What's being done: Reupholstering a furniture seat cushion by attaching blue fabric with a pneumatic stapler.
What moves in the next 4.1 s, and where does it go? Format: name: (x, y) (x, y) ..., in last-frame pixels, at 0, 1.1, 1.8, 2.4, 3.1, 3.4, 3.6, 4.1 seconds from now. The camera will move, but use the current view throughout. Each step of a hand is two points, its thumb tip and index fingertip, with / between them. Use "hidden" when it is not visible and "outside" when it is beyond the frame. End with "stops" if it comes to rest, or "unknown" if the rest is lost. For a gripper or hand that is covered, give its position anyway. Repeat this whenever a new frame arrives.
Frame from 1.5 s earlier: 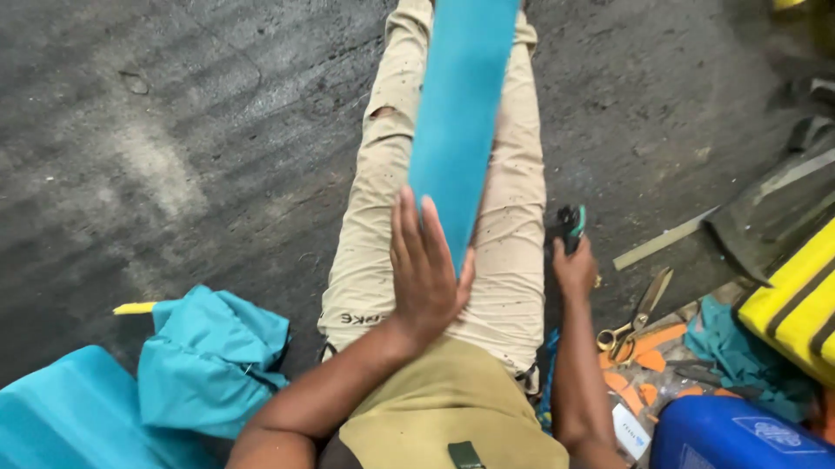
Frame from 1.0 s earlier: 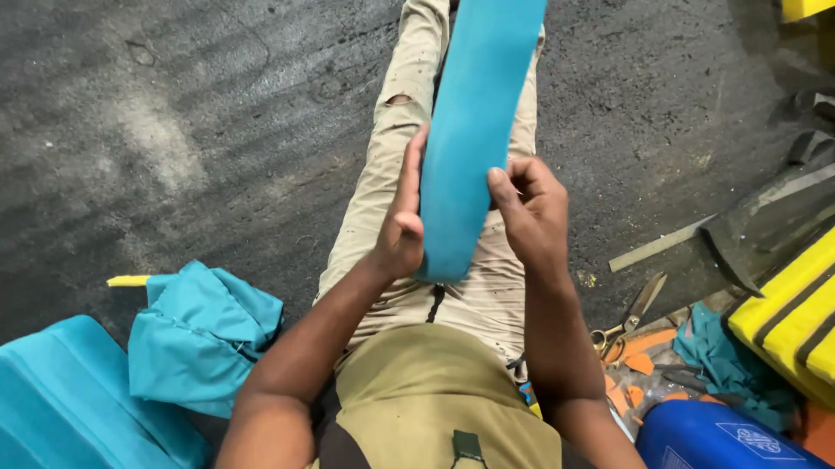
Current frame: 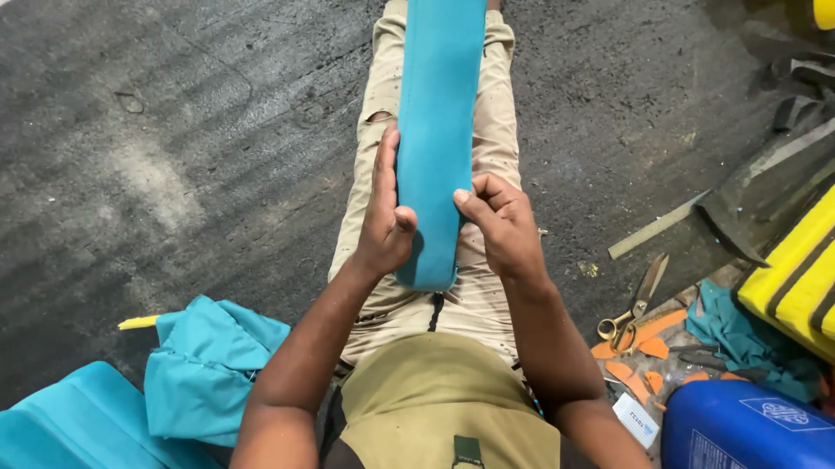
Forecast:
blue fabric seat cushion with plywood base: (437, 130) (369, 123) (374, 124) (378, 110) (377, 115) (382, 112) (393, 108) (397, 89)
teal pneumatic stapler: hidden (523, 250) (526, 234) (425, 153) (439, 190) (558, 196) (550, 245) (460, 171)
left hand: (409, 218)/(386, 134) (354, 175)/(294, 137) (371, 165)/(303, 122) (375, 174)/(307, 126) (374, 182)/(307, 120) (394, 165)/(311, 117) (398, 122)/(321, 64) (375, 24)/outside
right hand: (460, 197)/(461, 201) (369, 173)/(370, 191) (515, 245)/(522, 253) (417, 192)/(414, 163) (435, 223)/(430, 201) (537, 208)/(553, 213) (536, 250)/(555, 257) (446, 187)/(450, 176)

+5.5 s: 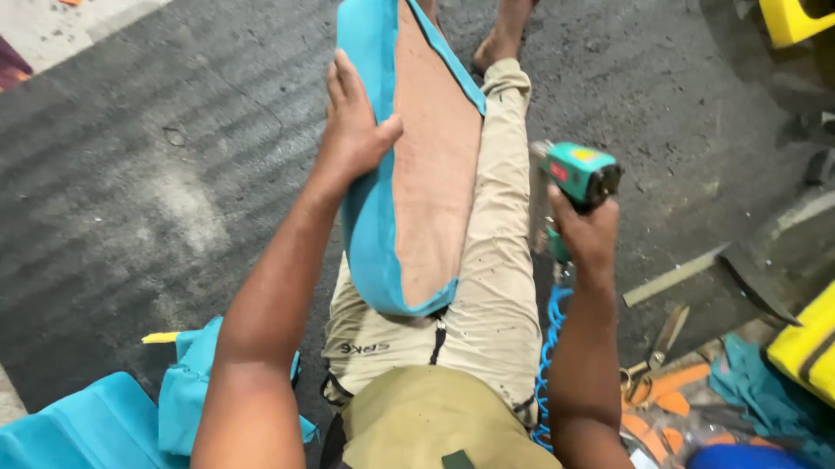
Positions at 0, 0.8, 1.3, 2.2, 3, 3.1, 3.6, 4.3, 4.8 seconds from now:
blue fabric seat cushion with plywood base: (407, 156) (418, 179) (414, 171) (459, 162) (479, 211) (477, 209) (486, 217) stops
teal pneumatic stapler: (571, 185) (545, 284) stops
left hand: (396, 122)/(332, 56) (403, 131)/(391, 87) (413, 132)/(420, 114) (450, 148)/(453, 88) (431, 289)/(445, 208) (445, 293)/(449, 209) (484, 293)/(479, 185) (500, 292)/(486, 190) (495, 295)/(493, 194)
right hand: (553, 191)/(555, 188) (458, 195)/(464, 167) (435, 205)/(451, 164) (474, 140)/(501, 104) (568, 225)/(526, 213) (592, 215)/(538, 214) (558, 174)/(562, 197) (568, 160)/(575, 182) (586, 175)/(559, 178)

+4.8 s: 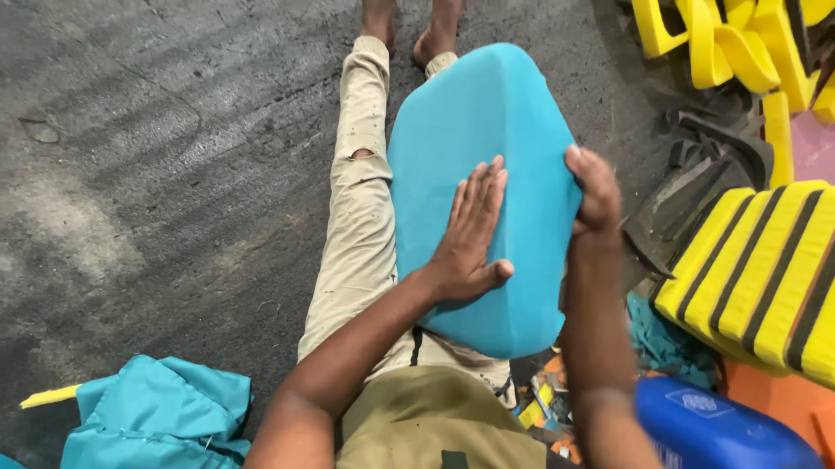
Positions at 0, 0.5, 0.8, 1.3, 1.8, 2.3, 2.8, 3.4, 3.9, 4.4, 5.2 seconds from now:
blue fabric seat cushion with plywood base: (483, 195) (373, 174) (360, 169) (379, 175) (379, 175) (368, 174) (369, 171) (388, 163) (408, 173) (433, 174) (359, 167)
teal pneumatic stapler: (519, 258) (519, 258) (519, 258) (519, 258) (501, 258) (448, 136) (532, 180) (505, 282) stops
left hand: (516, 268)/(498, 172) (369, 115)/(331, 70) (361, 134)/(307, 80) (363, 145)/(320, 84) (376, 145)/(321, 73) (368, 151)/(314, 73) (380, 147)/(317, 69) (336, 201)/(349, 146) (374, 216)/(364, 158) (403, 225)/(390, 158) (350, 218)/(291, 153)
right hand: (570, 152)/(543, 156) (418, 114)/(416, 128) (396, 133)/(398, 147) (437, 189)/(437, 185) (492, 272)/(502, 267) (429, 179)/(421, 156) (505, 198)/(512, 188) (396, 234)/(402, 246) (419, 250)/(421, 259) (466, 233)/(464, 252) (375, 248)/(387, 262)

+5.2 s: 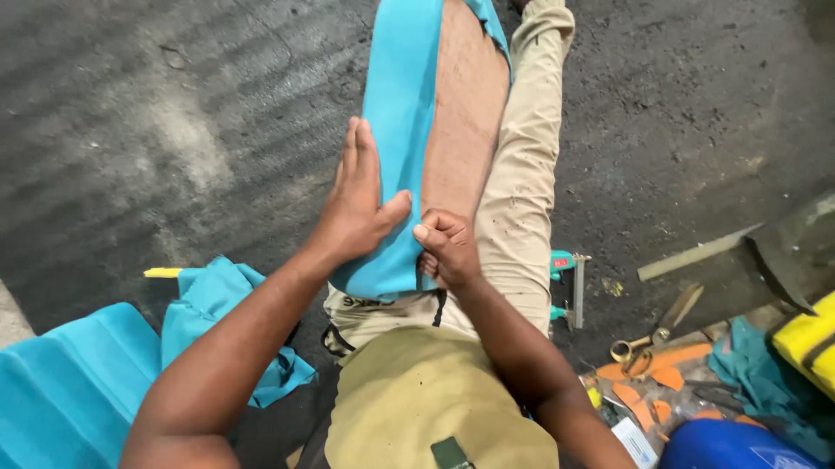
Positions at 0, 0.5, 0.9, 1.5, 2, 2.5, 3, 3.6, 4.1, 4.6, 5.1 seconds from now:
blue fabric seat cushion with plywood base: (424, 141) (429, 144) (434, 149) (433, 144) (435, 162) (510, 199) (517, 194) (444, 193) (476, 146) (422, 174) (422, 171)
teal pneumatic stapler: (566, 285) (569, 270) (586, 220) (533, 218) (559, 266) stops
left hand: (406, 194)/(357, 120) (416, 186)/(363, 110) (422, 190)/(371, 111) (425, 192)/(375, 106) (455, 151)/(400, 71) (506, 183)/(484, 100) (532, 165)/(500, 80) (481, 26)/outside (463, 46)/(427, 18) (468, 20)/outside (460, 29)/outside
right hand: (429, 227)/(440, 244) (557, 275)/(571, 269) (557, 238)/(565, 222) (515, 240)/(531, 205) (546, 218)/(568, 210) (592, 56)/(602, 85) (657, 56)/(670, 47) (505, 48)/(503, 30) (511, 19)/(495, 61) (490, 25)/(477, 48) outside/(485, 7)

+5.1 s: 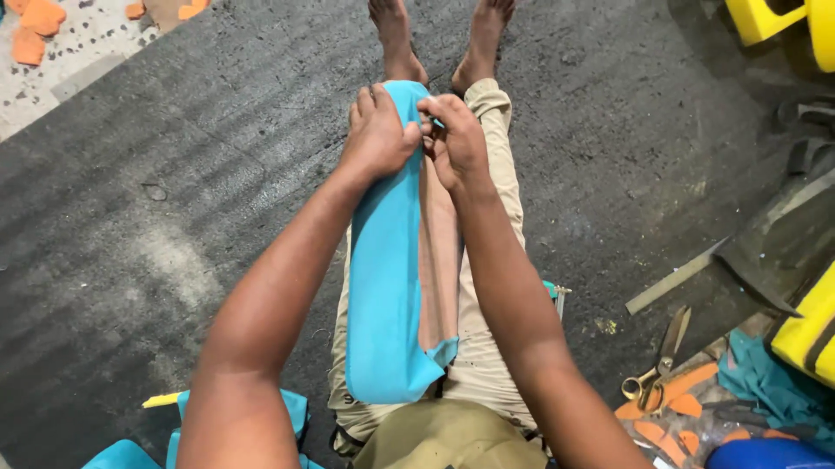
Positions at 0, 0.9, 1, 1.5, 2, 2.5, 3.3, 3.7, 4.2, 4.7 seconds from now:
blue fabric seat cushion with plywood base: (402, 250) (399, 243) (399, 244) (398, 247) (390, 248) (397, 230) (401, 246) (393, 255) (393, 256) (401, 256)
teal pneumatic stapler: (555, 298) (555, 298) (555, 298) (555, 298) (555, 298) (555, 298) (553, 303) (494, 179) (464, 179) (469, 247)
left hand: (414, 126)/(371, 82) (407, 125)/(368, 82) (405, 125)/(367, 81) (405, 129)/(367, 85) (401, 132)/(360, 85) (421, 98)/(376, 69) (402, 129)/(375, 111) (401, 141)/(358, 81) (403, 135)/(357, 78) (395, 176)/(352, 126)
right hand: (436, 97)/(432, 107) (421, 95)/(418, 126) (411, 104)/(419, 128) (422, 83)/(420, 96) (412, 104)/(405, 119) (436, 95)/(429, 114) (531, 312)/(562, 305) (486, 201)/(494, 191) (463, 206)/(460, 197) (459, 262)/(463, 258)

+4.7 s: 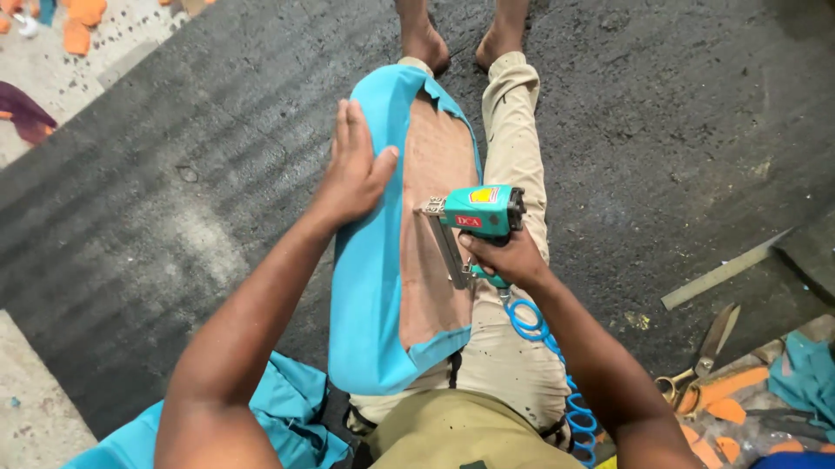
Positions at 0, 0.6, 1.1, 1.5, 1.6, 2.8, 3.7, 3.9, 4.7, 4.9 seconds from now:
blue fabric seat cushion with plywood base: (402, 232) (401, 230) (409, 218) (432, 269) (425, 260) (410, 231) (430, 192) (449, 194) (411, 201) (406, 200)
teal pneumatic stapler: (472, 221) (468, 152) (590, 269) (595, 299) (597, 312) (597, 312) (597, 312) (613, 305) (444, 170) (429, 156)
left hand: (392, 150)/(348, 101) (400, 164)/(350, 94) (409, 94)/(357, 28) (425, 273)/(301, 198) (438, 287)/(335, 242) (368, 195)/(360, 196) (351, 174)/(324, 103) (375, 168)/(348, 98) (346, 147)/(306, 77) (346, 147)/(304, 75)
right hand: (462, 237)/(468, 233) (461, 184)/(460, 170) (577, 281)/(604, 272) (508, 233)/(502, 205) (436, 226)/(427, 213) (388, 155)/(384, 175) (520, 215)/(517, 208) (596, 306)/(617, 297) (457, 199)/(448, 165) (442, 187)/(429, 158)

